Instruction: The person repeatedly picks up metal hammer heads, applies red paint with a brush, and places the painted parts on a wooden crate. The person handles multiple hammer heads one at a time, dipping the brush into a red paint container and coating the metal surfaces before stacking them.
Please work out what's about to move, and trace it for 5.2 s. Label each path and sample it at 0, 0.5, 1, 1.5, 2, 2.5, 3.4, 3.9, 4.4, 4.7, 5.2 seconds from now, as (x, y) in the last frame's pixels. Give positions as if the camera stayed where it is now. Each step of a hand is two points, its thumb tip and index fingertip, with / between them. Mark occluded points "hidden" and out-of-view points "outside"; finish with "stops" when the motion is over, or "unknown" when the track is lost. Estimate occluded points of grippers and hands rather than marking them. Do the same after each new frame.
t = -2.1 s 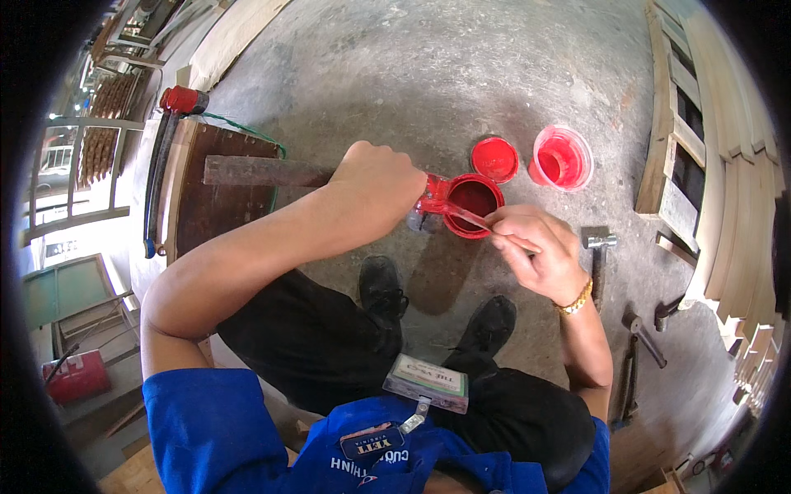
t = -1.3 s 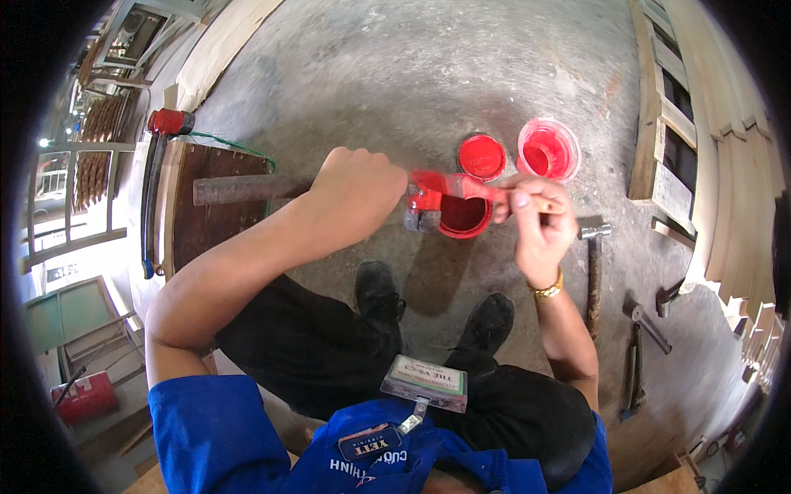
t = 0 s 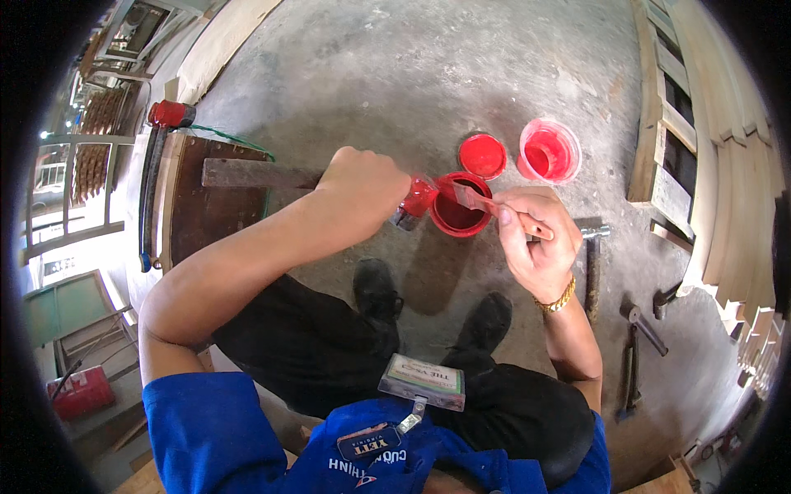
red paintbrush: (491, 206) (476, 195) (559, 202) (501, 207) (497, 214) (543, 219) (511, 205) (552, 206) (563, 193) (569, 185) (564, 185)
mallet with red head and dark metal handle: (340, 182) (341, 178) (378, 159) (385, 156) (379, 158) (381, 154) (384, 157) (374, 149) (366, 150) (373, 157) (375, 159)
left hand: (369, 203)/(374, 195) (367, 205)/(375, 193) (385, 171)/(379, 152) (401, 169)/(400, 142) (397, 169)/(396, 144) (396, 166)/(394, 144) (402, 171)/(399, 144) (393, 159)/(388, 139) (386, 160)/(379, 145) (390, 166)/(387, 152) (394, 170)/(392, 153)
right hand: (499, 208)/(506, 201) (487, 192)/(491, 186) (619, 215)/(622, 205) (520, 258)/(531, 245) (512, 263)/(527, 256) (548, 259)/(570, 253) (529, 251)/(538, 243) (563, 221)/(573, 215) (474, 205)/(475, 202) (628, 192)/(623, 183) (594, 188)/(597, 181)

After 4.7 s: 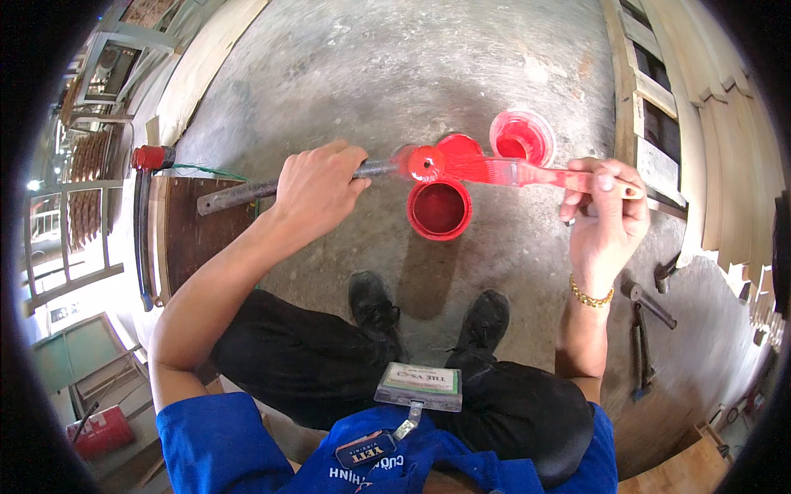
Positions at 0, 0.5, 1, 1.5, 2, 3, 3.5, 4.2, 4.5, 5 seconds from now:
red paintbrush: (538, 175) (532, 176) (504, 204) (482, 220) (497, 226) (486, 199) (516, 197) (586, 170) (553, 198) (537, 219)
mallet with red head and dark metal handle: (344, 174) (346, 177) (345, 175) (348, 176) (351, 176) (381, 185) (380, 183) (375, 196) (383, 206) (373, 200)
left hand: (361, 181)/(356, 168) (365, 184)/(361, 168) (367, 184)/(360, 168) (366, 187)/(360, 171) (368, 187)/(358, 172) (388, 196)/(365, 197) (382, 197)/(357, 195) (390, 177)/(386, 208) (396, 199)/(387, 221) (390, 189)/(381, 212)
right hand: (601, 174)/(594, 164) (563, 175)/(565, 167) (510, 236)/(520, 226) (501, 258)/(511, 242) (516, 255)/(531, 244) (516, 204)/(519, 199) (552, 199)/(552, 194) (642, 199)/(639, 191) (579, 225)/(589, 217) (582, 255)/(582, 252)

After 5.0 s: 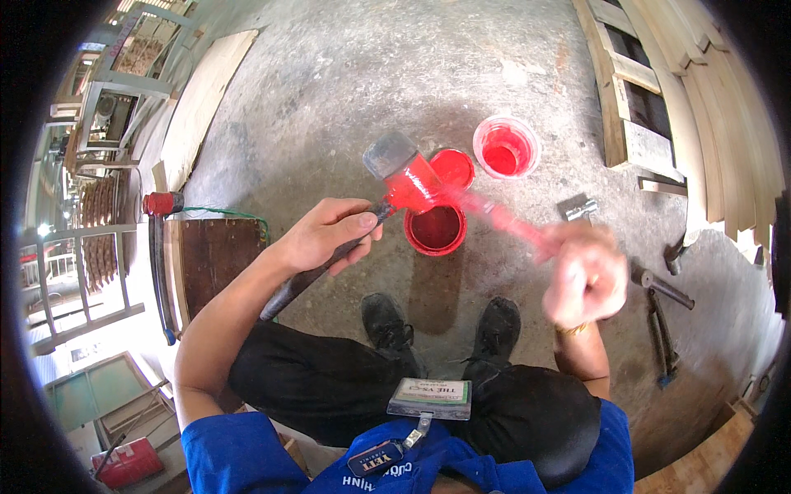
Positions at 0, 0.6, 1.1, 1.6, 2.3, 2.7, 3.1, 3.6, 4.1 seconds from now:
red paintbrush: (509, 224) (521, 219) (523, 210) (523, 210) (472, 194) (467, 189) (485, 167) (480, 176) (545, 154)
mallet with red head and dark metal handle: (362, 227) (359, 223) (352, 214) (335, 177) (362, 218) (363, 221) (364, 219) (366, 218) (254, 146)
left hand: (375, 216)/(372, 238) (374, 223)/(370, 234) (367, 232)/(361, 207) (364, 196)/(353, 190) (391, 202)/(383, 212) (392, 201)/(382, 216) (395, 200)/(385, 214) (395, 200)/(388, 212) (276, 138)/(288, 115)
right hand: (559, 251)/(558, 249) (562, 248)/(569, 238) (597, 272)/(622, 243) (583, 291)/(606, 274) (499, 187)/(507, 178) (496, 183)/(501, 176) (513, 170)/(519, 164) (509, 174)/(516, 169) (601, 160)/(596, 163)

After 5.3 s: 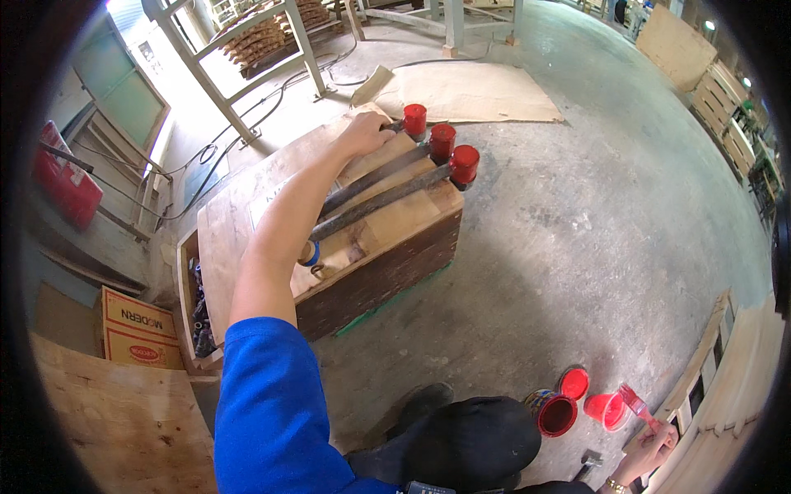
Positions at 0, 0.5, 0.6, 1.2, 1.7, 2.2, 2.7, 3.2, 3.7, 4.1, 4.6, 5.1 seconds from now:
red paintbrush: (644, 412) (635, 411) (631, 410) (632, 409) (630, 416) (642, 438) outside outside outside outside outside (720, 339)
mallet with red head and dark metal handle: (371, 133) (370, 139) (365, 137) (371, 139) (373, 145) (398, 146) stops
mallet with blue neck and grey handle: outside outside outside outside outside outside outside outside outside outside (685, 493) (596, 298)
left hand: (396, 135)/(390, 129) (393, 136)/(386, 127) (395, 136)/(388, 128) (401, 137)/(393, 130) (399, 144)/(390, 135) (476, 172)/(473, 160) (570, 324)/(573, 318) (549, 320)/(550, 313) (527, 322)/(527, 314) (534, 326)/(534, 318) (624, 488)/(638, 491) (551, 338)/(551, 327)
right hand: (670, 425)/(662, 425) (661, 421)/(654, 421) (660, 424)/(652, 424) (660, 424)/(652, 422) (657, 430)/(650, 429) (662, 458)/(658, 456) outside outside outside outside unknown

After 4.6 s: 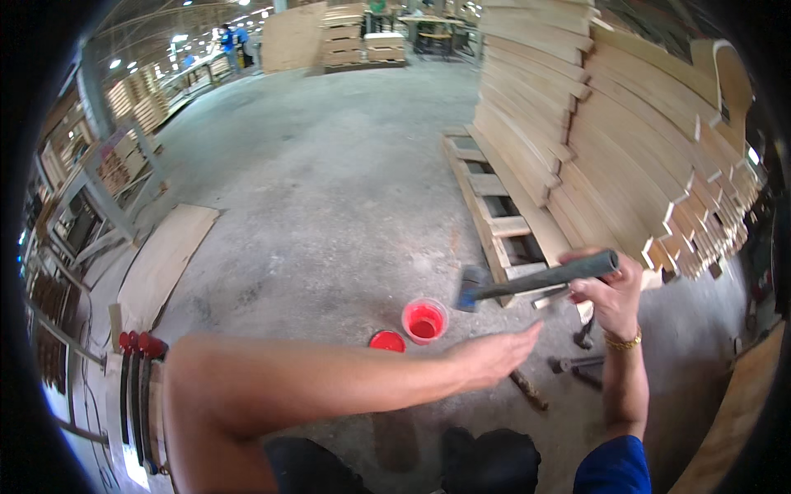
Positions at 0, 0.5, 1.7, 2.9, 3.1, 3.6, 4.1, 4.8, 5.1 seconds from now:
red paintbrush: (556, 296) (286, 241) (417, 363) (436, 333) (468, 306) (377, 179) (370, 316) (331, 319) (316, 325)
mallet with blue neck and grey handle: (525, 284) (257, 328) (341, 453) (341, 382) (345, 385) (293, 357) (300, 395) (294, 393) (292, 394)
left hand: (482, 356)/(506, 335) (284, 372)/(277, 367) (342, 440)/(347, 451) (355, 390)/(332, 389) (359, 392)/(338, 388) (317, 355)/(294, 357) (314, 401)/(298, 393) (318, 400)/(294, 391) (319, 399)/(291, 395)
right hand: (570, 286)/(573, 266) (261, 248)/(264, 252) (435, 354)/(429, 345) (470, 304)/(472, 282) (504, 274)/(507, 246) (461, 138)/(429, 122) (389, 252)/(383, 233) (339, 285)/(331, 271) (321, 302)/(319, 290)

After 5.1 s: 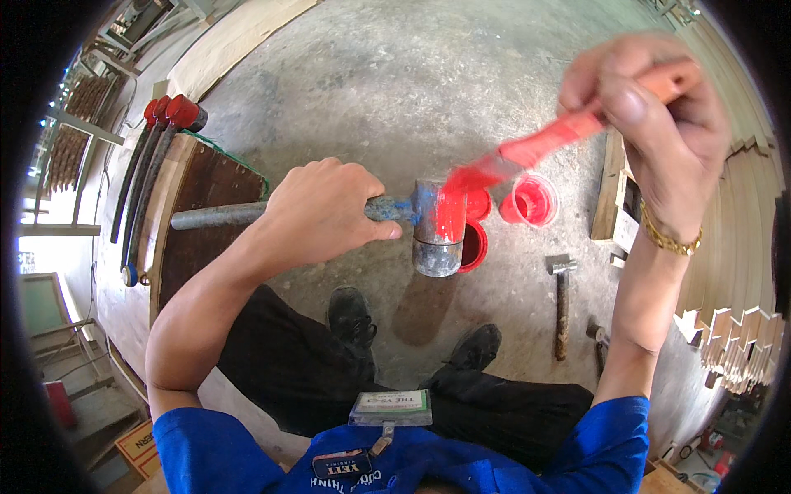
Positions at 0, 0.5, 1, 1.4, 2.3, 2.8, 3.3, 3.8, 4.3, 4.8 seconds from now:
red paintbrush: (554, 137) (532, 139) (581, 56) (552, 44) (616, 145) (627, 141) (574, 76) (494, 115) (525, 118) (541, 113)
mallet with blue neck and grey handle: (352, 211) (355, 204) (327, 114) (346, 146) (336, 142) (345, 146) (346, 145) (337, 170) (339, 176) (356, 124)
left hand: (393, 234)/(351, 213) (401, 228)/(363, 204) (355, 119)/(350, 115) (372, 143)/(358, 140) (373, 137)/(362, 132) (380, 143)/(373, 135) (375, 140)/(366, 136) (388, 172)/(375, 149) (391, 163)/(379, 156) (370, 128)/(360, 132)
right hand: (613, 112)/(607, 91) (600, 79)/(593, 69) (702, 73)/(692, 58) (629, 11)/(613, 2) (672, 121)/(684, 108) (674, 126)/(704, 100) (661, 63)/(666, 54) (623, 47)/(607, 38) (651, 65)/(643, 55) (550, 117)/(582, 101)

